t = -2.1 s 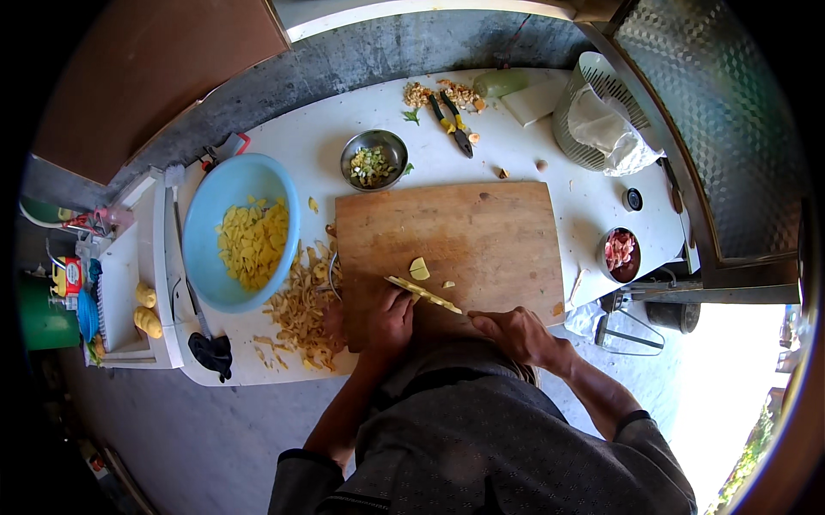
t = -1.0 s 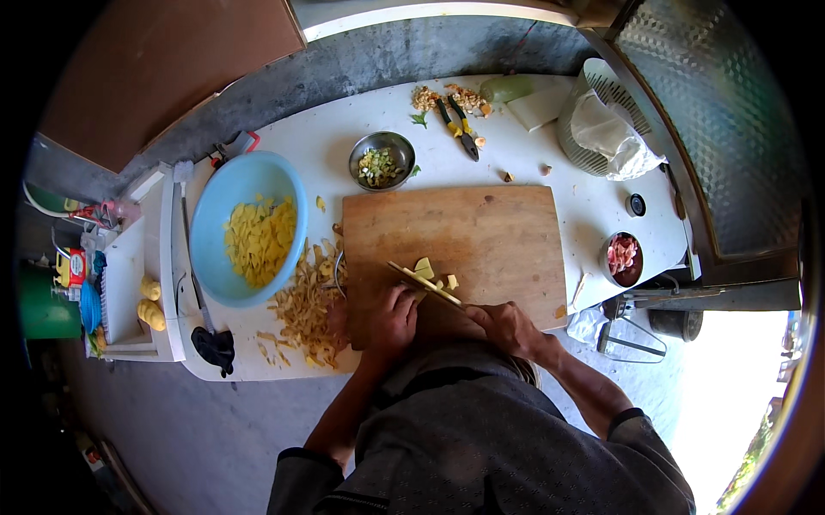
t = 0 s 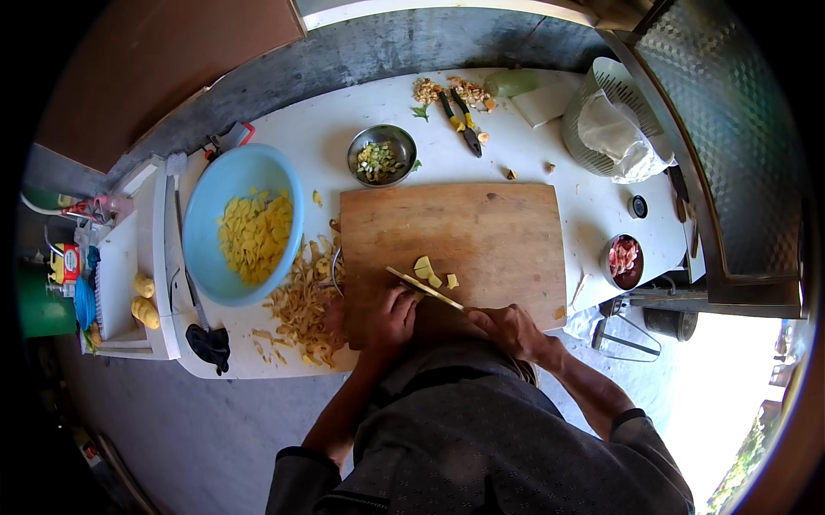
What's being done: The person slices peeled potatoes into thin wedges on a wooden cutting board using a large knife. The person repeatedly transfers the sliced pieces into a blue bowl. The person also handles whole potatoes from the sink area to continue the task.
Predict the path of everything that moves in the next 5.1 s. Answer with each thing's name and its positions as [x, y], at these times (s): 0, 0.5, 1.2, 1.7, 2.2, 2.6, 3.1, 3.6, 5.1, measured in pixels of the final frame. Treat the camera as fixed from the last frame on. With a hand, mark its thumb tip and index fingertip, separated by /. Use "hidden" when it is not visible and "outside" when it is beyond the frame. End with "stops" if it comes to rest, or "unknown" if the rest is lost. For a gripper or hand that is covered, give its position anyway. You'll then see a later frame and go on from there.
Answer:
steel cleaver: [432, 291] [435, 304] [437, 307] [435, 292] [428, 300] [438, 303] [427, 300] [432, 308] [430, 298]
right hand: [476, 321]/[475, 317] [479, 325]/[478, 326] [482, 327]/[481, 331] [476, 317]/[474, 319] [470, 320]/[472, 324] [483, 326]/[478, 328] [472, 330]/[479, 320] [478, 331]/[479, 333] [473, 330]/[469, 319]

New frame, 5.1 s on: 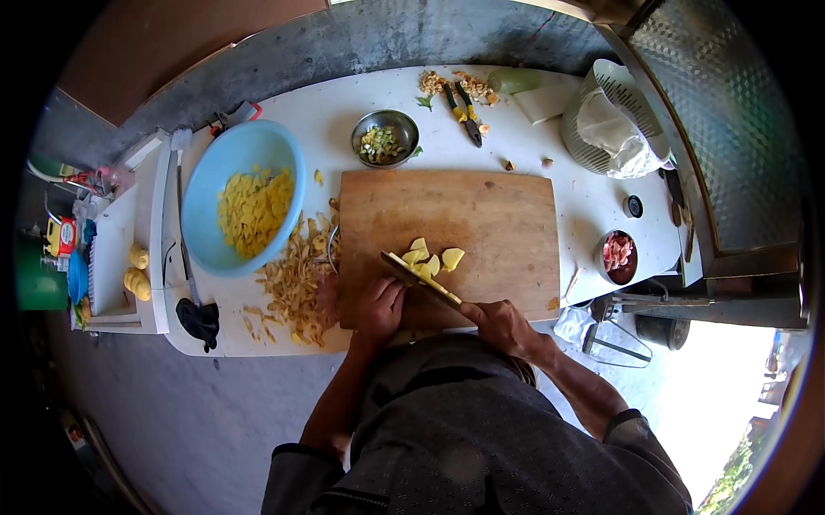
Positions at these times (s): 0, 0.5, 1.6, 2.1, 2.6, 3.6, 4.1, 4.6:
steel cleaver: [424, 279] [431, 292] [432, 293] [427, 290] [427, 276] [305, 186] [271, 181] [286, 195]
left hand: [403, 289]/[402, 284] [404, 290]/[402, 284] [402, 290]/[403, 284] [400, 293]/[402, 288] [417, 287]/[412, 284] [234, 199]/[228, 196] [289, 195]/[292, 171] [262, 195]/[267, 183]
right hand: [466, 313]/[462, 303] [472, 317]/[469, 318] [474, 319]/[471, 316] [467, 319]/[467, 315] [472, 307]/[469, 297] [347, 219]/[350, 197] [295, 208]/[308, 194] [309, 220]/[313, 194]

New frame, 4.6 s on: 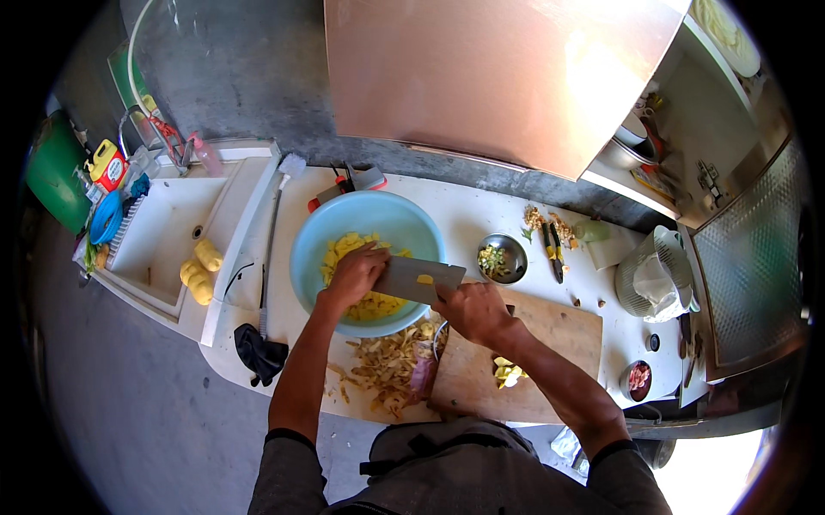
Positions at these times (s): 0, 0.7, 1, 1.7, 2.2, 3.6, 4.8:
steel cleaver: [420, 279] [436, 286] [465, 298] [550, 380] [514, 373] [464, 285] [513, 320]
bunch of potato slices: [508, 372] [508, 372] [508, 372] [513, 371] [512, 363] [399, 270] hidden
left hand: [380, 265]/[389, 257] [381, 287]/[400, 273] [363, 289]/[366, 272] [510, 386]/[508, 345] [519, 377]/[511, 341] [411, 261]/[405, 246] [415, 333]/[417, 332]
right hand: [437, 308]/[445, 287] [456, 313]/[466, 303] [498, 336]/[509, 329] [551, 412]/[547, 424] [518, 407]/[517, 421] [478, 332]/[481, 347] [522, 365]/[523, 380]

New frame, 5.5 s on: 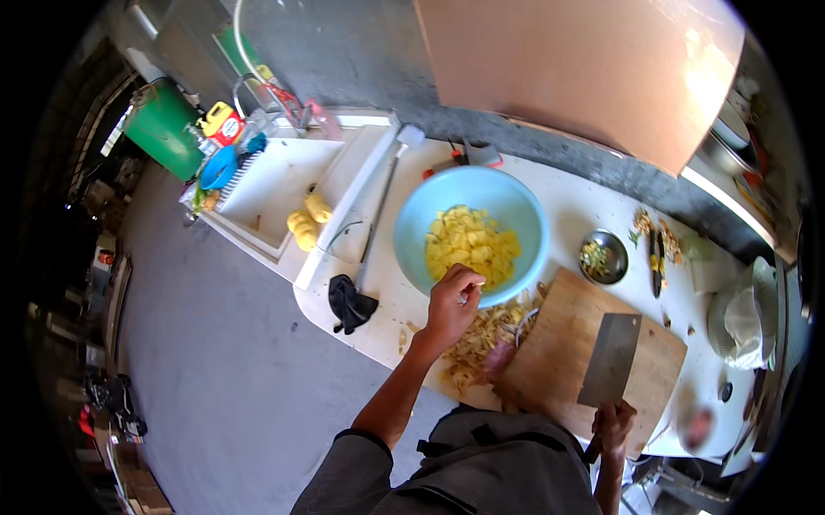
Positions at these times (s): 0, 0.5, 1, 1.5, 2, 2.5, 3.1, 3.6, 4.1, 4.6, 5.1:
steel cleaver: [610, 360] [614, 366] [616, 377] [611, 383] [601, 376] [609, 379] [622, 380] [597, 370] [597, 374] [584, 355] [571, 358]
long peeled potato: [317, 207] [317, 207] [310, 215] [316, 209] [347, 205] [565, 333] [581, 374] [575, 368] stops
left hand: [476, 287]/[481, 279] [411, 236]/[418, 220] [340, 212]/[314, 203] [326, 216]/[312, 204] [341, 204]/[338, 188] [552, 330]/[558, 315] [563, 367]/[587, 360] [567, 376]/[556, 361] [571, 376]/[559, 379] [570, 377]/[562, 378] [562, 370]/[555, 373]
right hand: [606, 399]/[600, 413] [608, 404]/[602, 416] [607, 418]/[602, 426] [595, 423]/[589, 434] [589, 421]/[590, 423] [594, 419]/[592, 429] [617, 426]/[615, 430] [609, 414]/[600, 425] [610, 420]/[604, 425] [596, 408]/[602, 388] [578, 408]/[585, 395]

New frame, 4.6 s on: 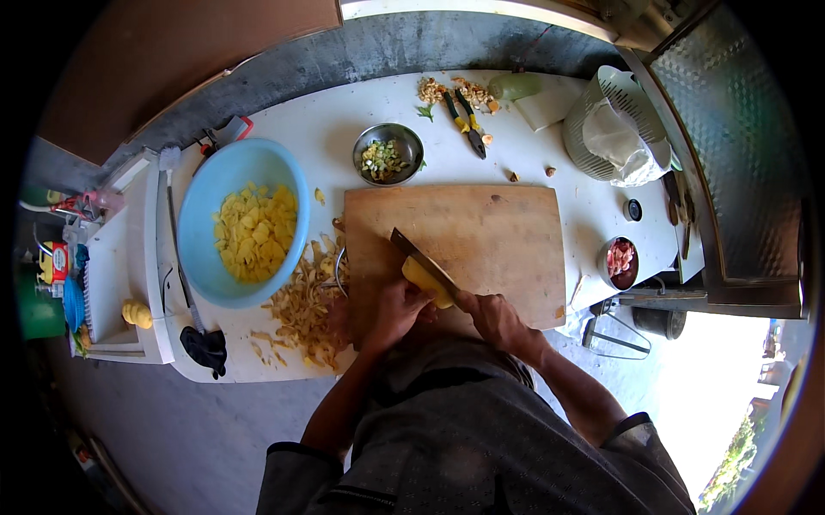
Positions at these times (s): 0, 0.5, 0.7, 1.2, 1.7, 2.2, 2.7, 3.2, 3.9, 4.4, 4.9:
steel cleaver: [427, 264] [414, 274] [422, 280] [470, 279] [490, 272] [492, 270] [492, 267] [494, 268] [481, 290] [465, 317] [462, 310]
long peeled potato: [427, 282] [424, 280] [420, 291] [423, 283] [408, 280] [401, 267] [389, 249] stops
peeled potato half: hidden [439, 273] [448, 266] [448, 266] [448, 266] [448, 266] [448, 266] [446, 267] [454, 306] stops
left hand: [432, 289]/[427, 291] [418, 287]/[416, 291] [417, 285]/[413, 290] [424, 275]/[397, 266] [415, 270]/[387, 263] [415, 273]/[399, 252] [396, 237]/[373, 222] [419, 267]/[412, 246] [414, 303]/[421, 292] [437, 323]/[435, 306] [438, 316]/[439, 305]
right hand: [477, 307]/[467, 288] [455, 319]/[457, 299] [462, 318]/[465, 310] [510, 316]/[503, 323] [521, 308]/[515, 326] [521, 306]/[518, 328] [520, 306]/[515, 325] [523, 306]/[518, 329] [523, 325]/[513, 336] [511, 343]/[504, 342] [515, 334]/[515, 343]

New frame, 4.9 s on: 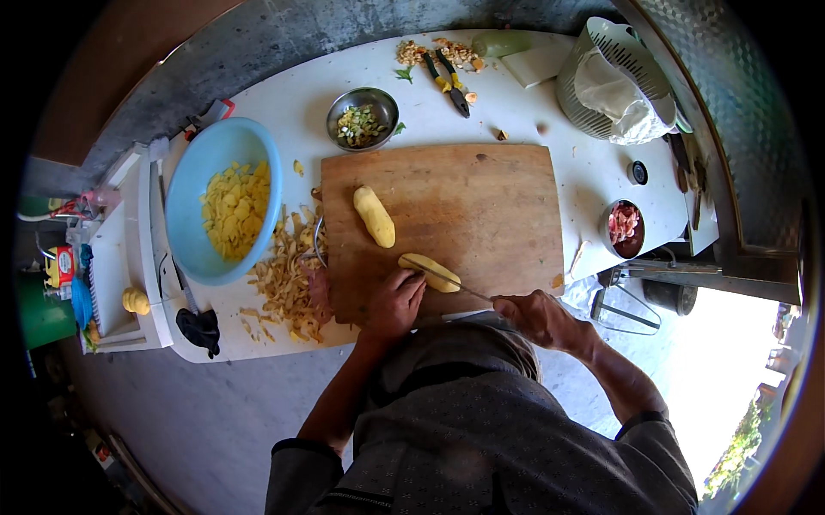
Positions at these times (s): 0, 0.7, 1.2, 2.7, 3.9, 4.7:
steel cleaver: [445, 278] [427, 278] [450, 263] [419, 269] [398, 247] [393, 244]
long peeled potato: [374, 216] [374, 216] [374, 216] [403, 249] stops
peeled potato half: [429, 272] [431, 271] [432, 271] [452, 222] stops
left hand: [423, 285]/[424, 273] [420, 284]/[420, 276] [419, 286]/[421, 266] [387, 249]/[372, 235] [384, 246]/[379, 244] [345, 249]/[327, 226]
right hand: [501, 305]/[505, 314] [475, 310]/[474, 299] [496, 302]/[487, 303] [470, 299]/[470, 294] [449, 275]/[453, 267] [461, 273]/[456, 265]

